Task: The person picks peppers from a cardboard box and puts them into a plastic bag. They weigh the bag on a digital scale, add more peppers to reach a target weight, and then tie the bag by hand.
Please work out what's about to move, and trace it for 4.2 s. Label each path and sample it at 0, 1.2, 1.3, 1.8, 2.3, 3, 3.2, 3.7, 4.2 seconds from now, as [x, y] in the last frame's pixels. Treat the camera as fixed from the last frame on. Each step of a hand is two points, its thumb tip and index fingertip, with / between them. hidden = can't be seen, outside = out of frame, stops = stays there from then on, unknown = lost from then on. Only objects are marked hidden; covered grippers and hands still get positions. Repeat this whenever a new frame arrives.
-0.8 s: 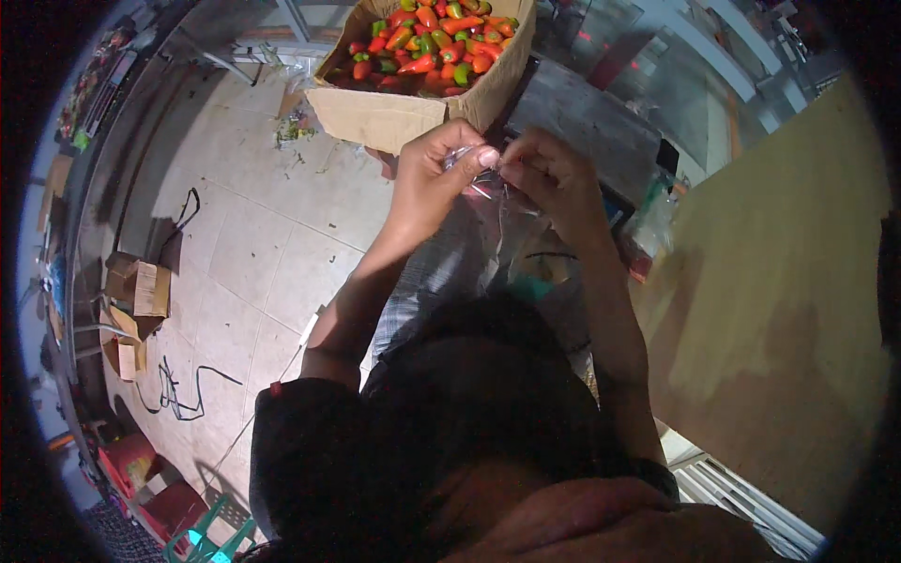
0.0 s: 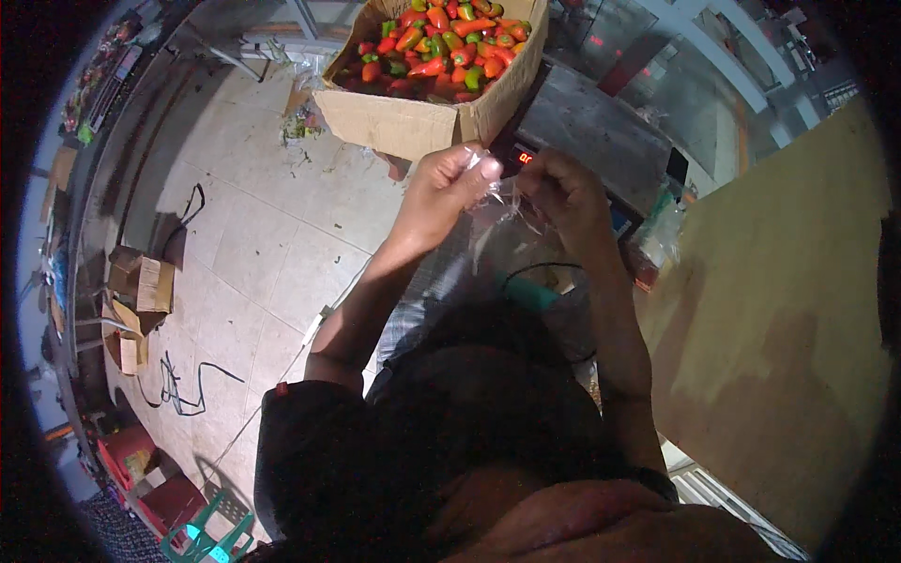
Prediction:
clear plastic bag: [493, 218] [496, 206] [495, 210] [499, 206] [509, 202] [513, 205] [514, 205] [513, 209] [524, 200]
left hand: [494, 170]/[493, 179] [492, 139]/[477, 143] [495, 135]/[479, 142] [497, 144]/[487, 135] [493, 149]/[489, 110] [506, 149]/[499, 132] [509, 146]/[502, 126] [515, 139]/[513, 134] [507, 123]/[500, 129]
right hand: [520, 185]/[524, 182] [518, 156]/[522, 166] [509, 165]/[514, 173] [523, 165]/[528, 158] [532, 157]/[530, 146] [524, 154]/[531, 157] [527, 162]/[533, 162] [546, 147]/[543, 143] [576, 131]/[570, 137]

